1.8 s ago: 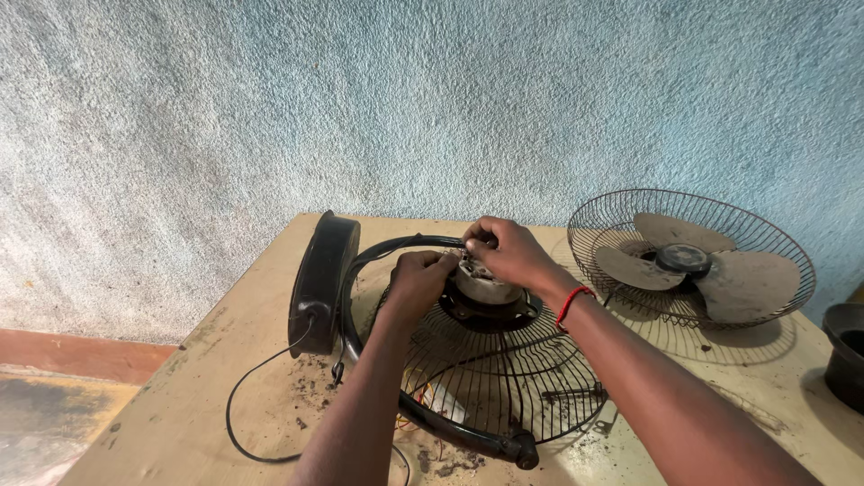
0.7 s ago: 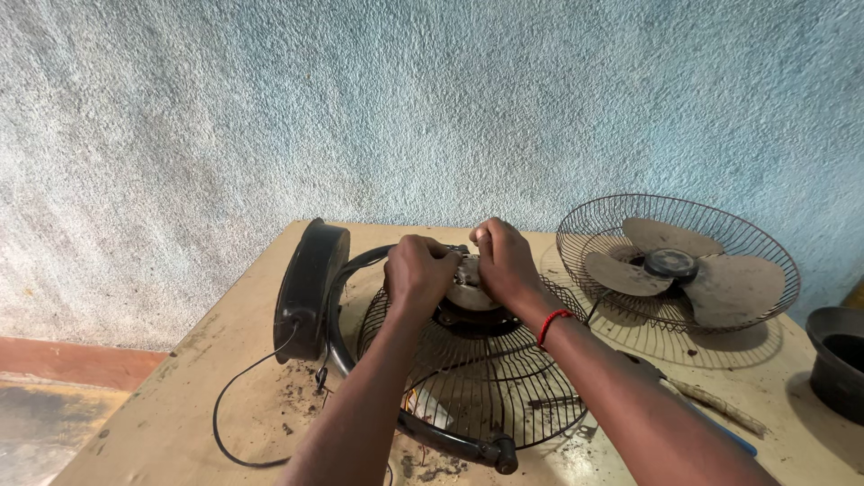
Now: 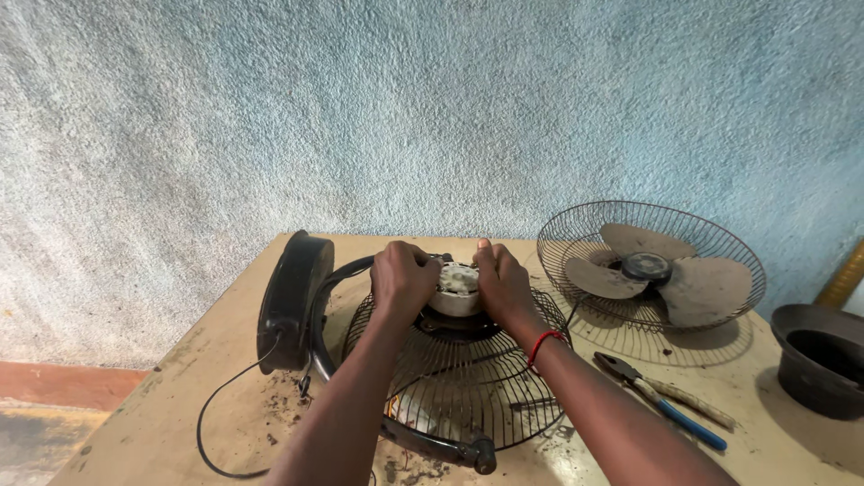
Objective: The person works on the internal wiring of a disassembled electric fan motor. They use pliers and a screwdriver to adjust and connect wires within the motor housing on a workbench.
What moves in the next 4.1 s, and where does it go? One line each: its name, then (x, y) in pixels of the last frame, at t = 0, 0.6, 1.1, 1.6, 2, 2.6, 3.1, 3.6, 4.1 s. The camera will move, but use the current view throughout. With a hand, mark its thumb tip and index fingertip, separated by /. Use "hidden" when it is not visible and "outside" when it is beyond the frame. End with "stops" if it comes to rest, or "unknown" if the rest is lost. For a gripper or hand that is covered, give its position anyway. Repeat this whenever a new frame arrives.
left hand: (437, 262)/(426, 260) (444, 263)/(428, 270) (437, 263)/(432, 271) (431, 264)/(423, 273) (440, 271)/(426, 282) (431, 262)/(430, 265) (439, 266)/(423, 275) (438, 264)/(435, 264) (426, 265)/(431, 265)
right hand: (484, 245)/(480, 265) (512, 251)/(491, 268) (512, 256)/(491, 270) (509, 258)/(491, 272) stops

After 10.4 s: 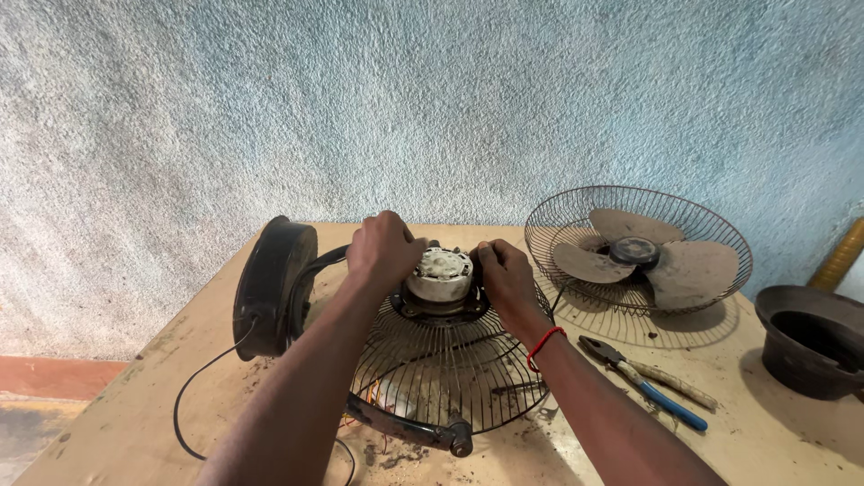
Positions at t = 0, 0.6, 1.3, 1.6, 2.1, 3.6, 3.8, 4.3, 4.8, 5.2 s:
pliers with one blue handle: (637, 375) (637, 375) (639, 376) (638, 358) (539, 291) (470, 228) (470, 226) (468, 222) (473, 220) (466, 213)
left hand: (421, 245)/(407, 250) (418, 238)/(403, 267) (407, 262)/(405, 279) (402, 268)/(398, 289) (435, 302)/(450, 278) (450, 200)/(448, 217) (451, 203)/(453, 208) (456, 200)/(459, 210) (460, 218)/(464, 209) (456, 296)/(420, 241)
right hand: (482, 245)/(473, 263) (561, 292)/(576, 295) (613, 367)/(627, 352) (602, 343)/(622, 333) (510, 269)/(529, 289) (494, 200)/(483, 221) (489, 200)/(481, 223) (469, 171)/(466, 206) (473, 149)/(457, 176) (478, 131)/(447, 172)

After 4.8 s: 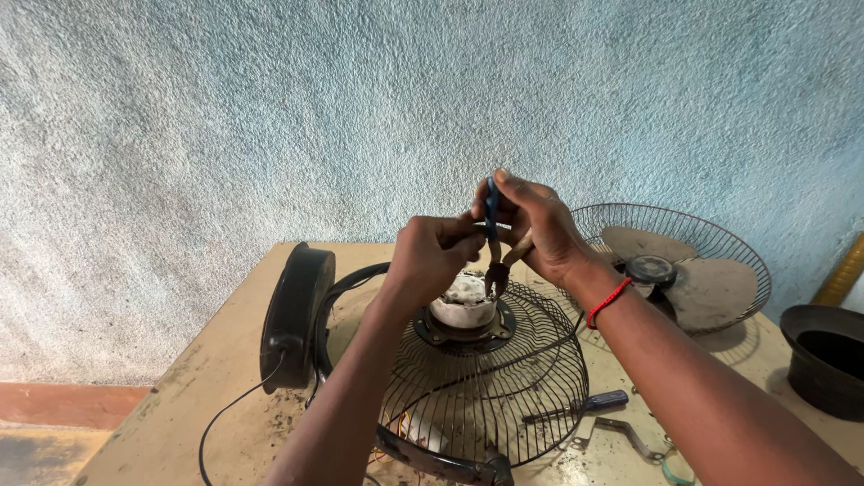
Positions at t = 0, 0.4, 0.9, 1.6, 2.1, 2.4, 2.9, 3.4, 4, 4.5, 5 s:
pliers with one blue handle: (502, 244) (499, 239) (497, 241) (505, 249) (499, 248) (499, 248) (499, 241) (497, 248) (509, 247) (536, 246) (580, 260)
left hand: (480, 239)/(484, 230) (475, 318)/(435, 262) (474, 322)/(448, 273) (495, 229)/(500, 199) (487, 226)/(497, 203) (490, 223)/(492, 202) (487, 212)/(490, 199) (484, 221)/(490, 200) (510, 245)/(510, 223) (476, 295)/(489, 282) (477, 292)/(477, 295)
right hand: (499, 172)/(479, 198) (503, 154)/(469, 194) (488, 161)/(486, 194) (513, 167)/(504, 174) (525, 169)/(518, 191) (535, 176)/(516, 200) (540, 167)/(528, 195) (537, 182)/(529, 209) (517, 186)/(511, 187) (580, 191)/(549, 179) (611, 203)/(605, 190)

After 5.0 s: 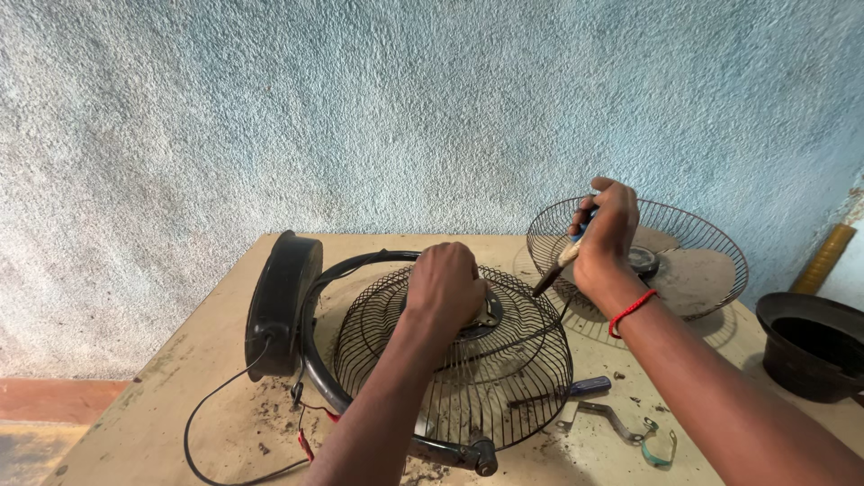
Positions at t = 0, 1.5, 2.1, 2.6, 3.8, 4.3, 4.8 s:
pliers with one blue handle: (568, 252) (550, 239) (550, 245) (546, 244) (545, 247) (582, 264) (562, 305)
left hand: (467, 284)/(467, 287) (482, 285)/(473, 268) (479, 283)/(473, 269) (489, 288)/(473, 273) (479, 285)/(480, 262) (479, 283)/(472, 267) (485, 275)/(484, 256)
right hand: (599, 197)/(594, 184) (585, 190)/(586, 190) (590, 192)/(586, 196) (590, 194)/(580, 200) (585, 196)/(579, 201) (574, 199)/(580, 212) (557, 290)/(572, 287)

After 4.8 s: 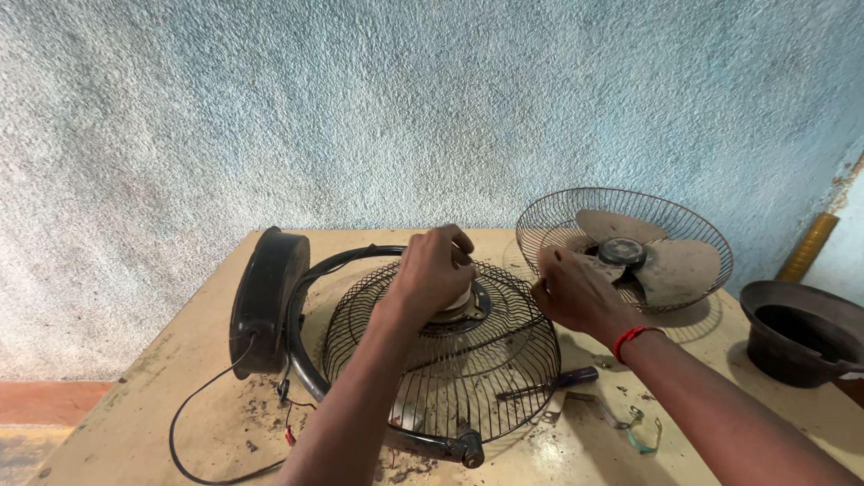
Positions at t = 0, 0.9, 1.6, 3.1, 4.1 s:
pliers with one blue handle: (544, 294) hidden hidden (625, 362) (625, 362)
left hand: (468, 266)/(467, 248) (421, 284)/(409, 284) (418, 283)/(414, 278) (413, 296)/(411, 271) (413, 290)/(417, 272)
right hand: (541, 280)/(555, 277) (538, 291)/(552, 295) (548, 304)/(557, 313) (420, 282)/(437, 277) (423, 294)/(426, 277)

